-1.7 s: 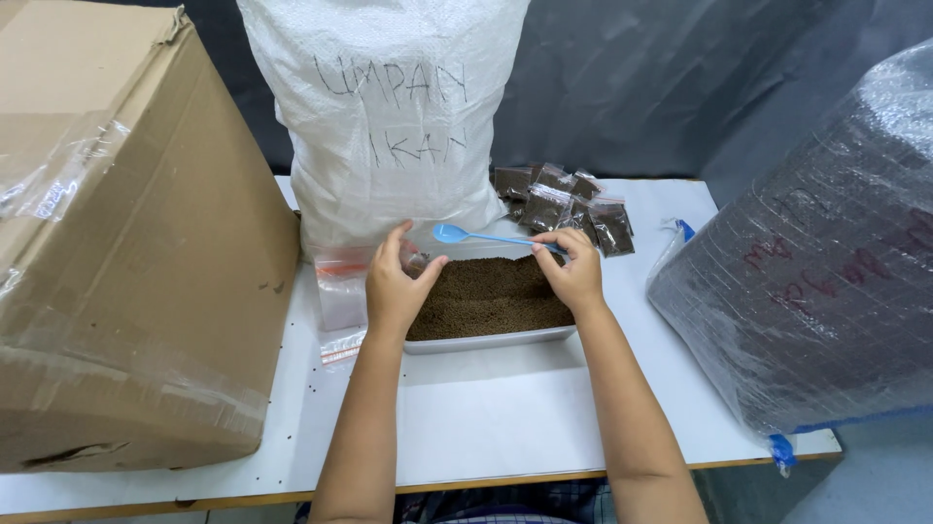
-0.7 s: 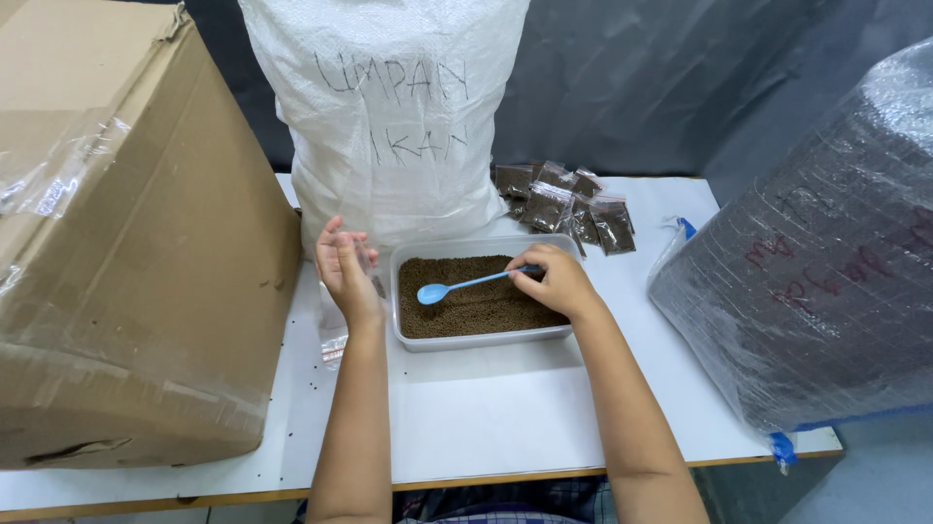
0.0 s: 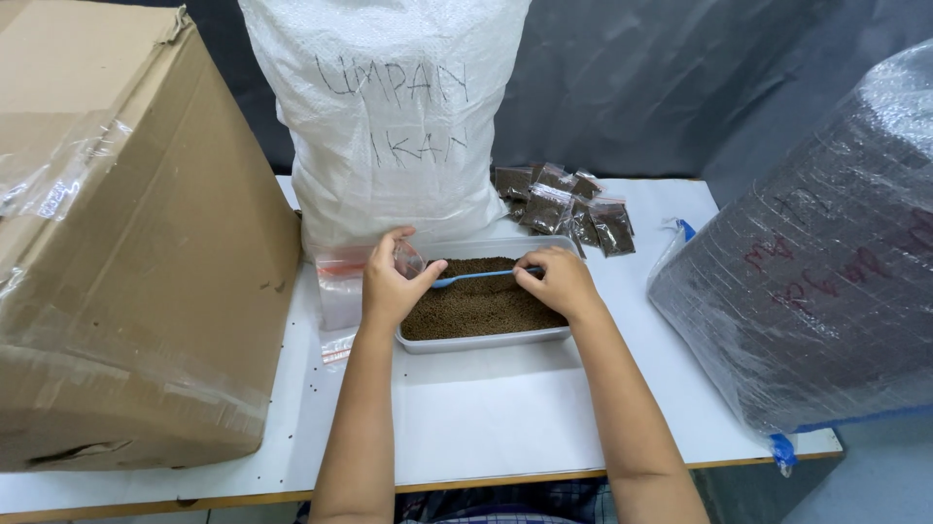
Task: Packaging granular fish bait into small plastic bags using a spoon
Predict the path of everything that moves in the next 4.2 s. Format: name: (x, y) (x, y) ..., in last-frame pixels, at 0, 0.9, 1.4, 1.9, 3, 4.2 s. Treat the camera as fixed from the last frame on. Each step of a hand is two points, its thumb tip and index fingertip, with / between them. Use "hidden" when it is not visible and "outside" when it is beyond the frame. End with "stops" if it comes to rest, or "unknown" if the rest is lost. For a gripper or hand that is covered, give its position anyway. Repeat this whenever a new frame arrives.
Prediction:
blue plastic spoon: (481, 275) (486, 269) (482, 274) (481, 272) (495, 240) (474, 261)
left hand: (443, 266)/(413, 233) (432, 257)/(418, 244) (426, 251)/(414, 241) (439, 258)/(413, 241) (442, 269)/(417, 237) (450, 279)/(427, 233)
right hand: (515, 271)/(518, 270) (515, 272)/(516, 266) (510, 274)/(505, 269) (514, 270)/(507, 267) (538, 240)/(531, 240) (516, 254)/(513, 249)

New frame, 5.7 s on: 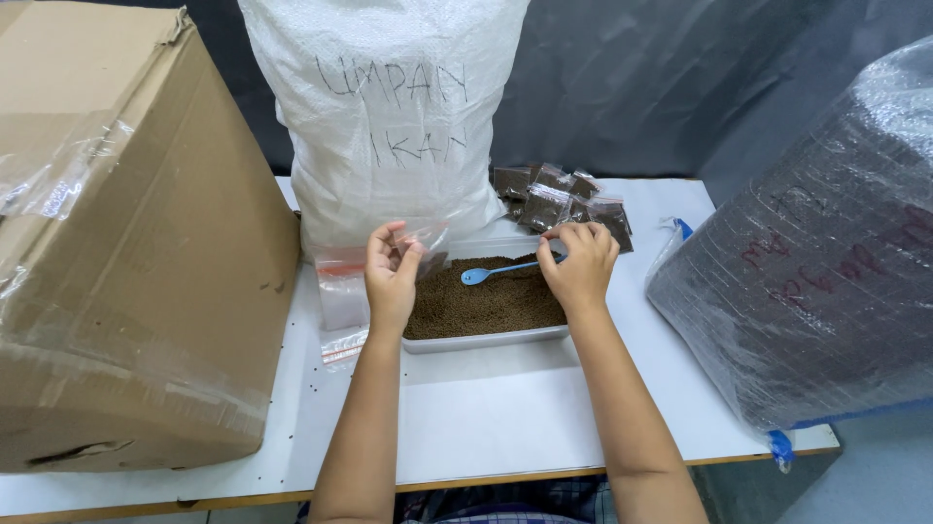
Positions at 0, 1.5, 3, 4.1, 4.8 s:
small clear zip bag of bait: (421, 255) (444, 245) (441, 242) (424, 263) (423, 276)
left hand: (417, 250)/(405, 226) (442, 254)/(441, 242) (441, 252)/(437, 234) (404, 254)/(393, 224) (449, 291)/(428, 239)
right hand: (543, 240)/(547, 242) (451, 246)/(454, 248) (454, 248)/(454, 241) (450, 256)/(452, 247) (437, 280)/(438, 279)

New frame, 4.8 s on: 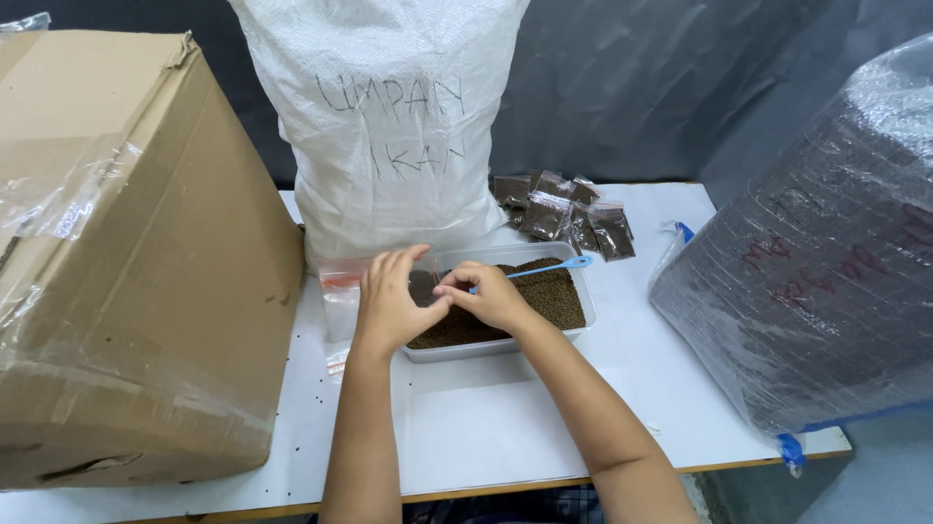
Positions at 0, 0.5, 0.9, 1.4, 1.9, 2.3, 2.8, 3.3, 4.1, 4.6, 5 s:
blue plastic spoon: (531, 271) (531, 271) (531, 271) (529, 273) (540, 264) (520, 259) (581, 254) (535, 271) (494, 285) (514, 276) (495, 301)
left hand: (450, 300)/(429, 249) (456, 304)/(433, 262) (460, 298)/(436, 267) (460, 290)/(434, 264) (458, 290)/(433, 265) (458, 290)/(432, 265) (458, 290)/(433, 264) (458, 287)/(432, 264) (460, 280)/(429, 262) stops
right hand: (438, 290)/(439, 288) (437, 291)/(435, 290) (450, 270)/(448, 271) (567, 265)/(575, 247) (574, 257)/(576, 247) (543, 238)/(533, 232) (601, 213)/(593, 236) (561, 226)/(550, 247) (519, 233)/(510, 254) (541, 248)/(541, 249) (517, 301)/(515, 293)

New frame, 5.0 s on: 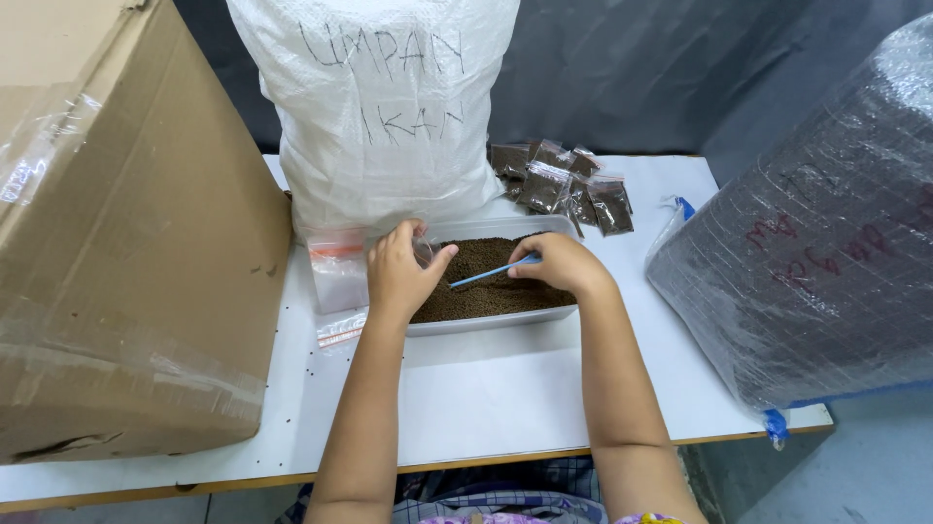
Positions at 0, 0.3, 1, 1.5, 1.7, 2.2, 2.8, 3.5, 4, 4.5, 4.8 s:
blue plastic spoon: (491, 272) (485, 265) (488, 247) (479, 254) (479, 253) (510, 225) (493, 234) (477, 236) (535, 252) (504, 251) (510, 246)
right hand: (514, 273)/(512, 265) (509, 260)/(508, 253) (520, 244)/(520, 240) (504, 253)/(502, 249) (504, 252)/(501, 247) (543, 230)/(541, 224) (531, 234)/(527, 228) (517, 236)/(515, 228) (567, 254)/(564, 251) (530, 249)/(526, 245) (542, 244)/(540, 240)

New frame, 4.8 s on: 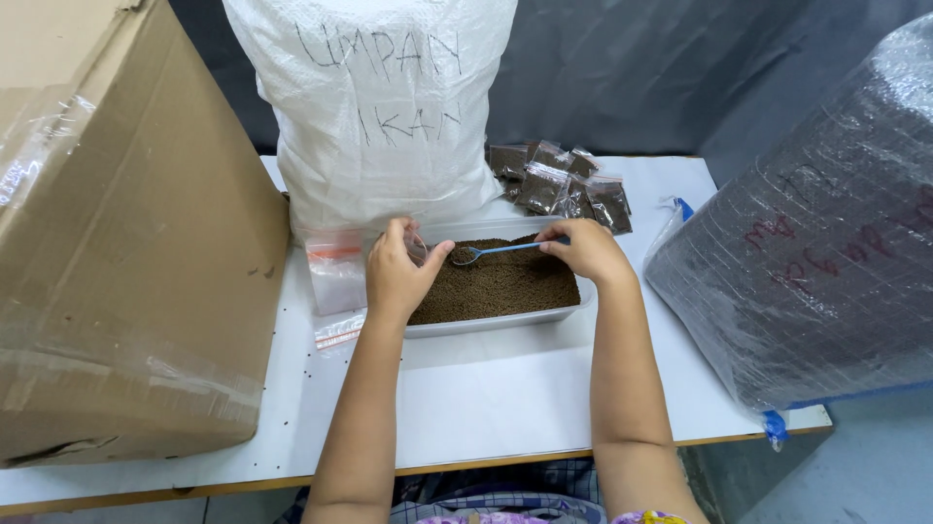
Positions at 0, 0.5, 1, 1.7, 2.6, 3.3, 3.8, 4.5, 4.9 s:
blue plastic spoon: (509, 247) (529, 235) (515, 231) (472, 240) (551, 250) (533, 260) stops
small clear zip bag of bait: (415, 247) (426, 253) (428, 254) (421, 251) (413, 247) (418, 250) (429, 247) (434, 228) (446, 223)
left hand: (450, 245)/(413, 227) (460, 260)/(424, 232) (462, 265)/(427, 234) (460, 259)/(417, 230) (448, 241)/(409, 227) (454, 242)/(404, 228) (465, 245)/(421, 220) (446, 241)/(445, 231) (450, 237)/(448, 228)
right hand: (541, 245)/(539, 241) (565, 237)/(560, 232) (554, 233)/(549, 226) (504, 241)/(502, 232) (584, 242)/(583, 231) (430, 286)/(435, 265) (450, 249)/(446, 246) (455, 234)/(460, 219) (457, 233)/(464, 211)

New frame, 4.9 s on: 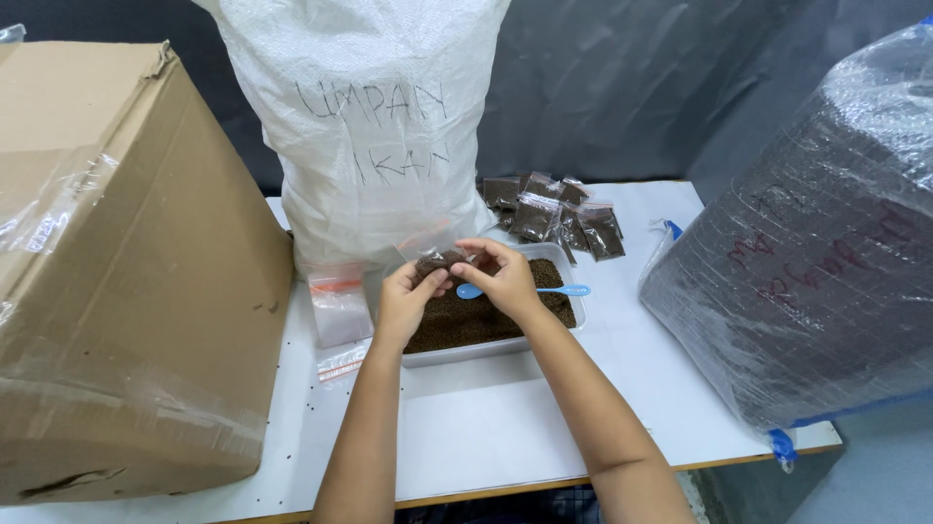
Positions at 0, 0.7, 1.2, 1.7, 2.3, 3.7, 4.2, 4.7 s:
small clear zip bag of bait: (440, 258) (449, 257) (446, 261) (447, 259) (444, 261) (436, 264) (430, 279) (409, 298)
left hand: (444, 271)/(442, 263) (440, 268)/(439, 258) (440, 268)/(434, 253) (435, 263)/(433, 252) (435, 264)/(432, 247) (430, 265)/(422, 250) (418, 261)/(416, 248) (407, 277)/(396, 259)
right hand: (450, 267)/(457, 246) (451, 268)/(459, 269) (444, 274)/(449, 263) (446, 267)/(451, 259) (447, 271)/(453, 274) (448, 269)/(452, 263) (449, 270)/(449, 252) (432, 306)/(436, 304)

